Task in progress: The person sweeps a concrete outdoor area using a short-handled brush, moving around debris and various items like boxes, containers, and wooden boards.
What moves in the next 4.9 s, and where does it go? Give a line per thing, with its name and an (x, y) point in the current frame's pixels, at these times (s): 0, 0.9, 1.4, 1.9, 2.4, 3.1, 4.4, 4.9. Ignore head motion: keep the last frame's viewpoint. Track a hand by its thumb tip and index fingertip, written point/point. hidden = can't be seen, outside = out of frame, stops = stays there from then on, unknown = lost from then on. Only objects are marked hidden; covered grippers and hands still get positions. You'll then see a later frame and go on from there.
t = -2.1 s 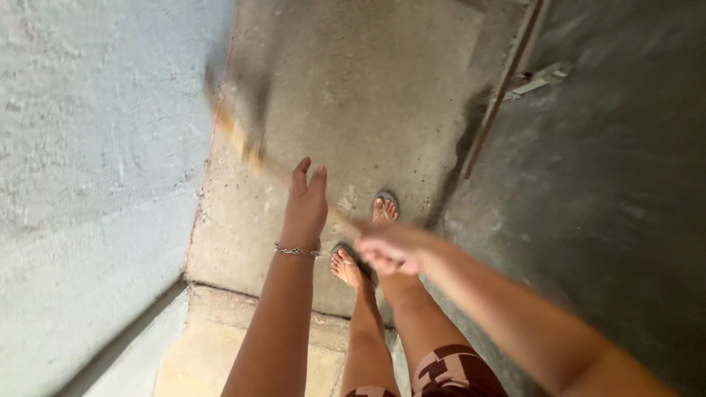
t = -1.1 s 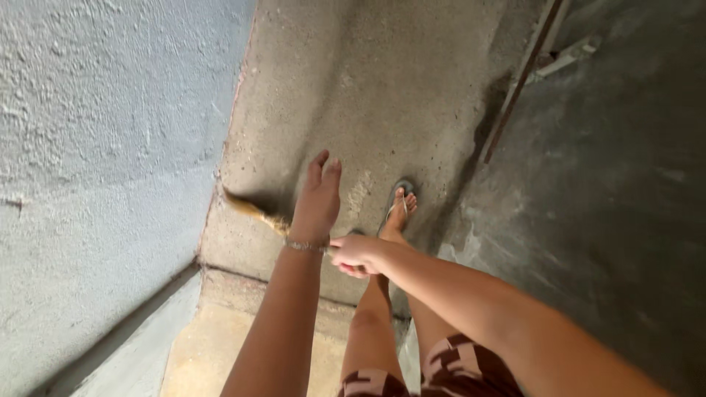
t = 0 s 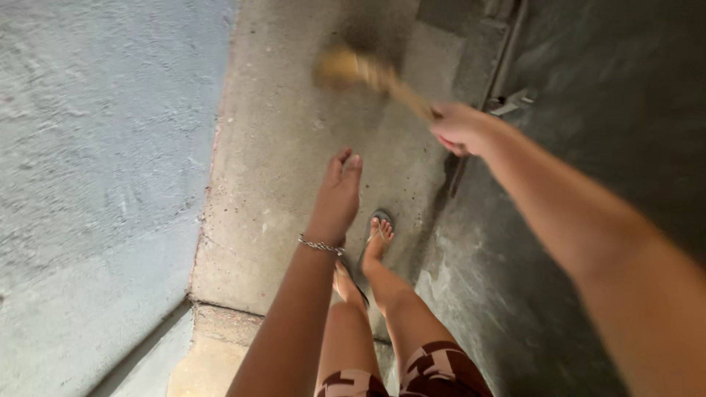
short straw broom with wooden handle: (388, 84) outside outside outside outside outside outside outside
left hand: (355, 160)/(349, 151) outside outside outside outside outside outside outside
right hand: (433, 132)/(424, 123) outside (376, 58)/(366, 57) outside outside outside outside outside

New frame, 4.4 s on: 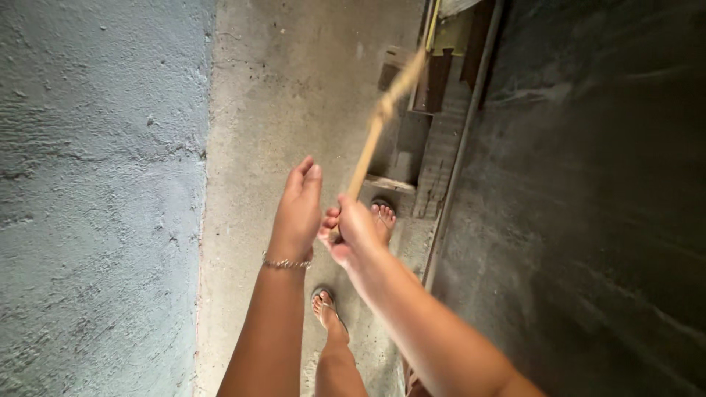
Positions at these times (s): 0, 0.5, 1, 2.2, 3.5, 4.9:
short straw broom with wooden handle: (379, 119) (367, 4) (350, 149) outside outside outside
left hand: (314, 173)/(313, 167) (325, 141)/(322, 132) (348, 90)/(334, 84) outside outside outside
right hand: (341, 197)/(338, 206) (360, 118)/(363, 123) (395, 166)/(393, 168) outside outside outside

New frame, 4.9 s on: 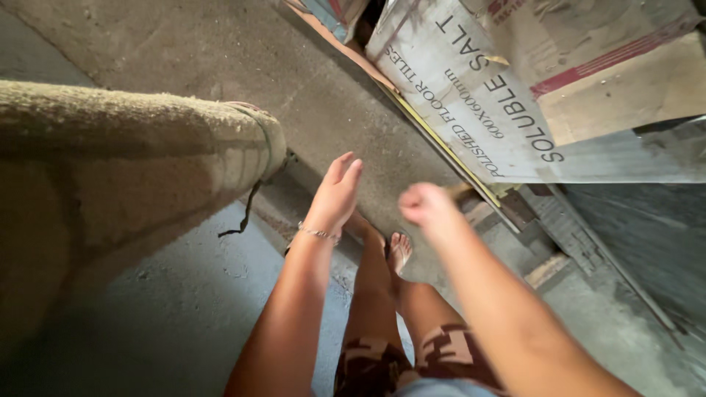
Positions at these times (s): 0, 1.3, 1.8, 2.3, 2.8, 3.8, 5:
short straw broom with wooden handle: (459, 192) (307, 77) (313, 75) (456, 210) (227, 21) (248, 17) (164, 25)
left hand: (358, 163)/(352, 153) (290, 126)/(284, 115) (324, 118)/(308, 110) (369, 139)/(356, 129) (250, 80)/(236, 76) outside outside
right hand: (406, 183)/(415, 188) (294, 118)/(299, 112) (362, 177)/(357, 168) (427, 217)/(431, 219) (269, 97)/(275, 89) (251, 53)/(253, 63) outside/(198, 2)

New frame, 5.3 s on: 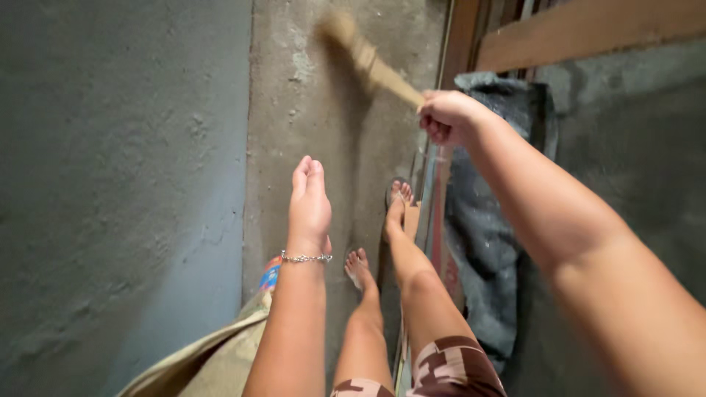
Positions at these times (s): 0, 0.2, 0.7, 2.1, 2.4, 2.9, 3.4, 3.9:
short straw broom with wooden handle: (375, 69) (365, 18) (310, 88) (316, 107) outside (444, 19) outside outside
left hand: (312, 162)/(309, 155) (308, 119)/(303, 117) (296, 55)/(293, 62) (353, 42)/(348, 51) (372, 20)/(364, 27) outside outside outside
right hand: (416, 123)/(414, 108) (399, 123)/(398, 88) (347, 97)/(355, 94) (417, 140)/(403, 133) (477, 7)/(470, 3) (411, 75)/(415, 81) outside outside

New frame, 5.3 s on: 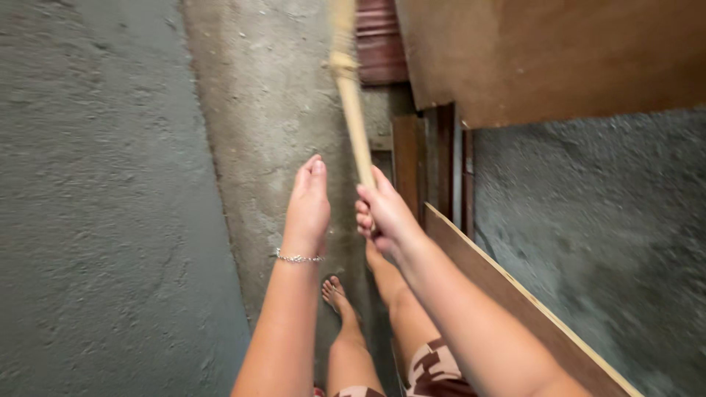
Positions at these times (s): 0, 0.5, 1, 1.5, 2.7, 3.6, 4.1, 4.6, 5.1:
short straw broom with wooden handle: (344, 73) (299, 95) (398, 237) (406, 178) (367, 210) (324, 165) (272, 55) (302, 146) (216, 97)
left hand: (314, 163)/(319, 155) (303, 191)/(309, 181) (307, 244)/(312, 230) (341, 250)/(344, 235) (288, 262)/(296, 249) (274, 245)/(283, 234) (239, 196)/(249, 183) (258, 122)/(267, 116) (231, 65)/(243, 67)
right hand: (359, 184)/(366, 169) (323, 196)/(324, 193) (379, 321)/(387, 297) (381, 288)/(402, 255) (334, 251)/(337, 239) (301, 265)/(303, 255) (296, 176)/(297, 164) (344, 149)/(347, 153) (299, 150)/(292, 137)

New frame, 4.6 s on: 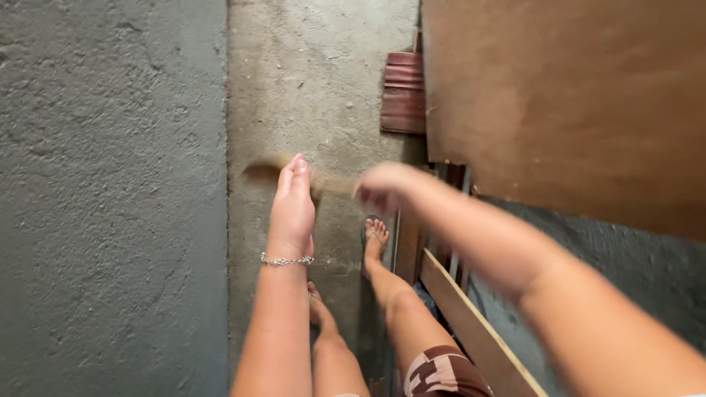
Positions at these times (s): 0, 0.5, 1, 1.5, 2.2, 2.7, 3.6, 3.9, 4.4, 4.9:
short straw broom with wooden handle: (322, 182) (255, 129) outside (268, 24) outside outside outside outside outside outside
left hand: (298, 167)/(303, 159) (283, 113)/(289, 112) (260, 27)/(267, 36) outside outside outside outside outside outside outside
right hand: (360, 191)/(363, 196) (323, 190)/(316, 175) (337, 31)/(338, 25) (347, 41)/(342, 42) (373, 15)/(367, 17) outside outside outside outside outside

